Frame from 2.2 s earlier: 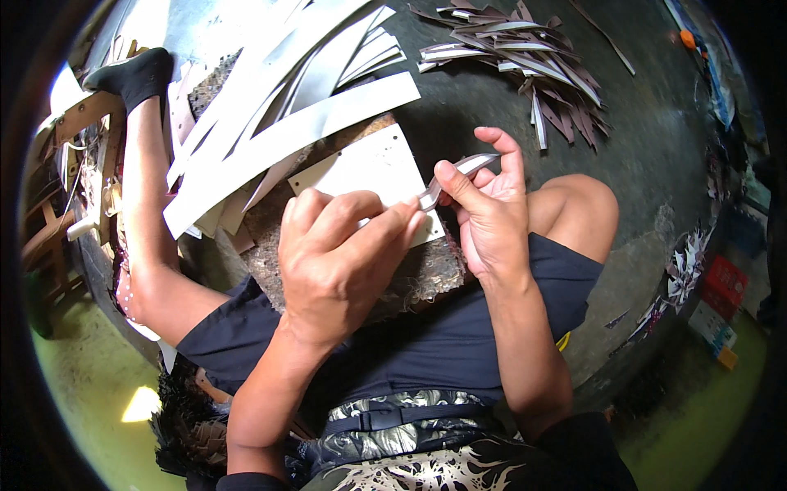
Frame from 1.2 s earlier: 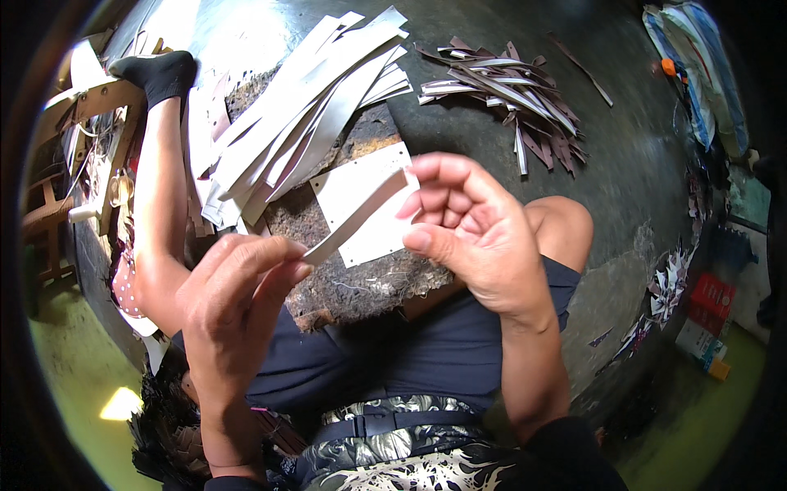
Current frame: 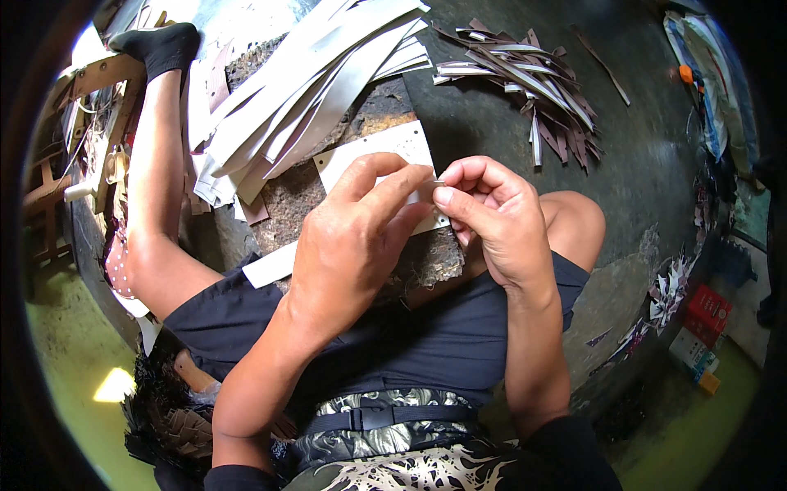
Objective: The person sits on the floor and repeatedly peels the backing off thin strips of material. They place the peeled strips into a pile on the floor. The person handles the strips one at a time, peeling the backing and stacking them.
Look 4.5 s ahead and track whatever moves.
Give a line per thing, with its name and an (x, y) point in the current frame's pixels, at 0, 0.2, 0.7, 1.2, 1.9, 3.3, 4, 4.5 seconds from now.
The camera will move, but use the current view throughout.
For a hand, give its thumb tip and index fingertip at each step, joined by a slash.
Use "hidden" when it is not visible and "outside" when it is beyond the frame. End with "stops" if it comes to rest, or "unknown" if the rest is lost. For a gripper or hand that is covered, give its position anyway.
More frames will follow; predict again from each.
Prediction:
brown strip with white backing: (338, 231) (344, 229) (369, 215) (371, 208) (372, 214) (426, 212) (445, 200) (447, 195)
left hand: (417, 210)/(425, 169) (416, 212)/(422, 187) (416, 219)/(426, 189) (412, 214)/(420, 190) (408, 222)/(416, 194) (408, 224)/(418, 197) stops
right hand: (437, 193)/(437, 182) (441, 187)/(438, 179) (436, 172)/(432, 181) (433, 168)/(431, 180) (440, 158)/(436, 173) (447, 156)/(458, 168) (472, 167)/(502, 128) (453, 168)/(486, 140)

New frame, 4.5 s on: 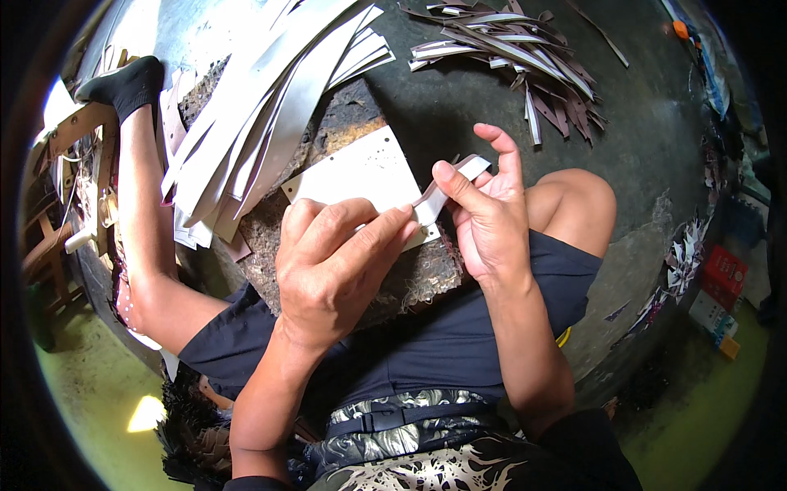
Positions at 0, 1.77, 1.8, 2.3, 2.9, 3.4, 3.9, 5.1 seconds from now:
brown strip with white backing: (438, 195) (342, 212) (340, 211) (352, 224) (357, 224) (358, 228) (410, 206) (423, 201)
left hand: (400, 233)/(402, 213) (390, 225)/(390, 194) (391, 226)/(391, 195) (397, 231)/(408, 198) (399, 234)/(404, 201) (392, 228)/(392, 204) (397, 233)/(395, 207) (398, 236)/(397, 209)
right hand: (440, 166)/(475, 126) (416, 191)/(414, 181) (416, 192)/(414, 180) (419, 175)/(417, 182) (415, 168)/(411, 180) (415, 166)/(414, 178) (428, 160)/(423, 170) (433, 146)/(443, 154)

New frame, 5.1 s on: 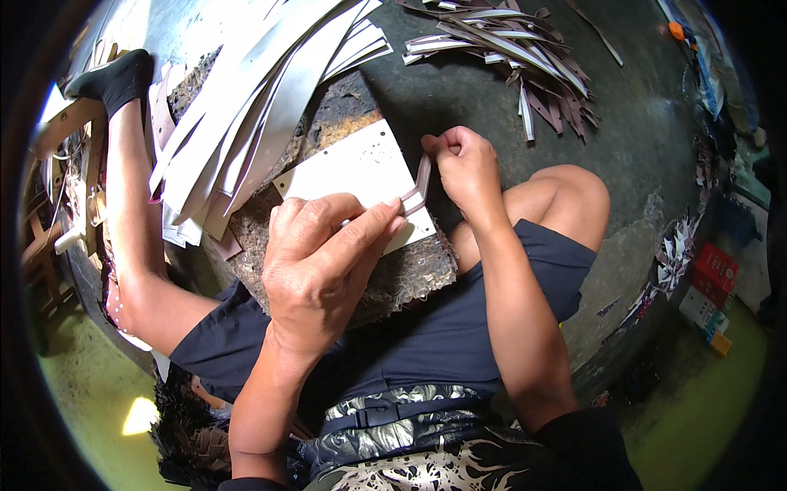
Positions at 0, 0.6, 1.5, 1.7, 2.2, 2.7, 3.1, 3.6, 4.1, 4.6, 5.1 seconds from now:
brown strip with white backing: (416, 196) (435, 181) (463, 161) (512, 146) (478, 36) hidden hidden hidden hidden hidden hidden
maroon polka-dot strip with white backing: hidden hidden hidden hidden (271, 63) (266, 73) (274, 72) (278, 69) (259, 60) (302, 246) (305, 248)
left hand: (392, 232)/(391, 205) (393, 230)/(390, 207) (406, 222)/(413, 191) (350, 191)/(333, 166) (268, 78)/(252, 72) (262, 93)/(245, 65) (270, 98)/(263, 72) (264, 97)/(266, 64) (237, 76)/(235, 62) (277, 254)/(272, 233) (388, 216)/(391, 189)
right hand: (426, 140)/(435, 149) (486, 112)/(475, 110) (436, 150)/(464, 125) (523, 129)/(552, 113) (495, 68)/(509, 45) (396, 87)/(411, 47) (404, 96)/(409, 68) (399, 103)/(401, 77) (272, 193)/(269, 166) (407, 188)/(399, 144) (413, 193)/(408, 180)

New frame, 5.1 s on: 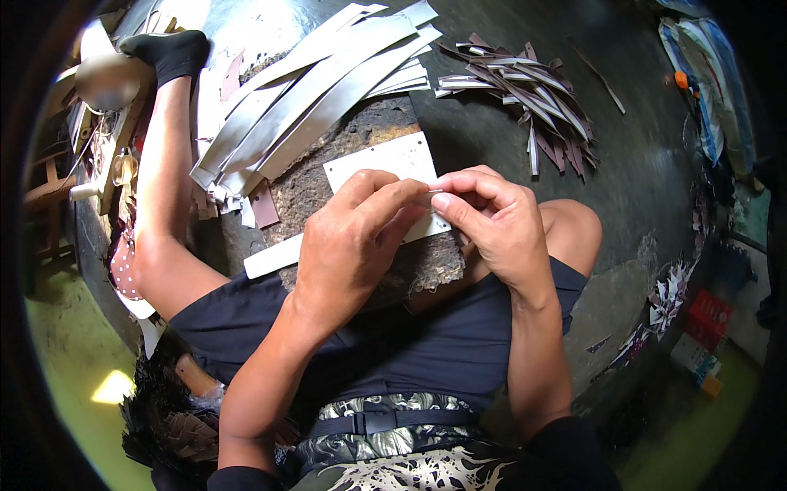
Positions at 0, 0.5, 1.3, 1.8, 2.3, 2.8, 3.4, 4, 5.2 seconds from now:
maroon polka-dot strip with white backing: (338, 230) (370, 221) (380, 213) (375, 219) (379, 222) (426, 212) (430, 214) (439, 208) (457, 197)
left hand: (415, 211)/(421, 187) (419, 216)/(428, 193) (417, 213)/(428, 189) (414, 219)/(421, 195) (415, 223)/(425, 196) (413, 223)/(425, 196) (412, 224)/(426, 198) (416, 226)/(426, 202) (417, 228)/(427, 205)
right hand: (436, 198)/(432, 187) (436, 173)/(433, 185) (437, 171)/(431, 185) (440, 170)/(430, 186) (444, 166)/(436, 183) (445, 164)/(440, 179) (447, 160)/(448, 177) (470, 152)/(475, 165) (453, 179)/(484, 155)

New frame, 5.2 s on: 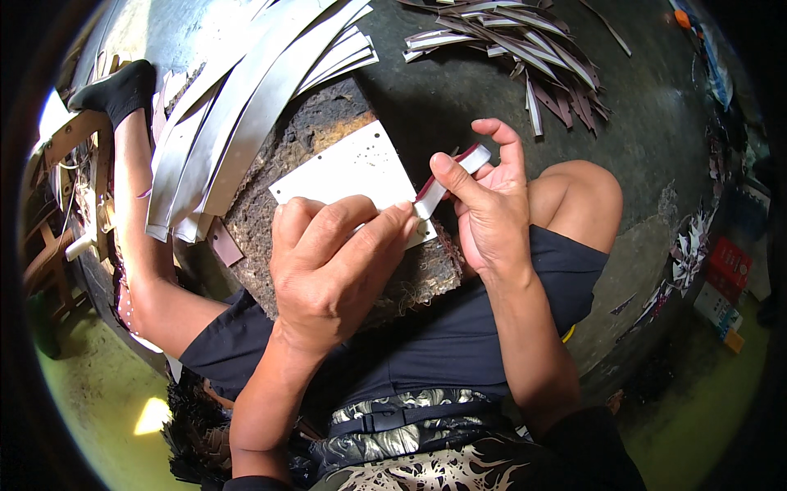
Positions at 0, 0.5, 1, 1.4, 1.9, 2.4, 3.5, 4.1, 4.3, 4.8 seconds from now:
maroon polka-dot strip with white backing: (443, 184) (432, 336) (338, 287) (308, 273) (328, 256) (341, 239) (345, 241) (410, 207) stops
left hand: (399, 231)/(402, 208) (410, 301)/(391, 227) (326, 268)/(312, 232) (396, 232)/(394, 192) (401, 227)/(405, 198) (401, 228)/(404, 199) (398, 233)/(396, 206) stops
right hand: (436, 161)/(472, 123) (420, 295)/(408, 210) (394, 226)/(399, 215) (410, 201)/(414, 187) (418, 180)/(411, 183) (417, 172)/(413, 183) (416, 164)/(418, 188) (426, 151)/(429, 173) (427, 148)/(433, 168) (435, 140)/(444, 151)

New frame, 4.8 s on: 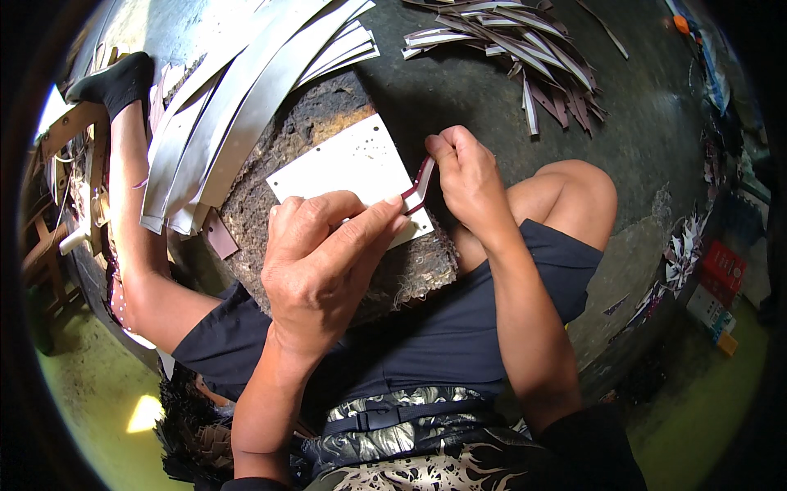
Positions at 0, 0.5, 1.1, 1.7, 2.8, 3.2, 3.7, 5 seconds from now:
maroon polka-dot strip with white backing: (412, 198) (415, 193) (417, 193) (425, 194) (538, 145) (509, 112) (518, 114) (462, 119)
narrow brown strip: (603, 25) (603, 25) (603, 25) (603, 25) (603, 25) (603, 25) (588, 11) (470, 112)
left hand: (394, 231)/(393, 200) (393, 229)/(391, 201) (388, 233)/(386, 203) (392, 228)/(387, 203) (407, 201)/(410, 183) (407, 197)/(412, 178) (402, 207)/(409, 187) (404, 204)/(412, 185)
right hand: (432, 137)/(440, 148) (436, 134)/(447, 141) (445, 135)/(453, 141) (447, 154)/(484, 100) (526, 122)/(538, 121) (496, 112)/(522, 101) (597, 37)/(613, 20) (484, 141)/(491, 130)

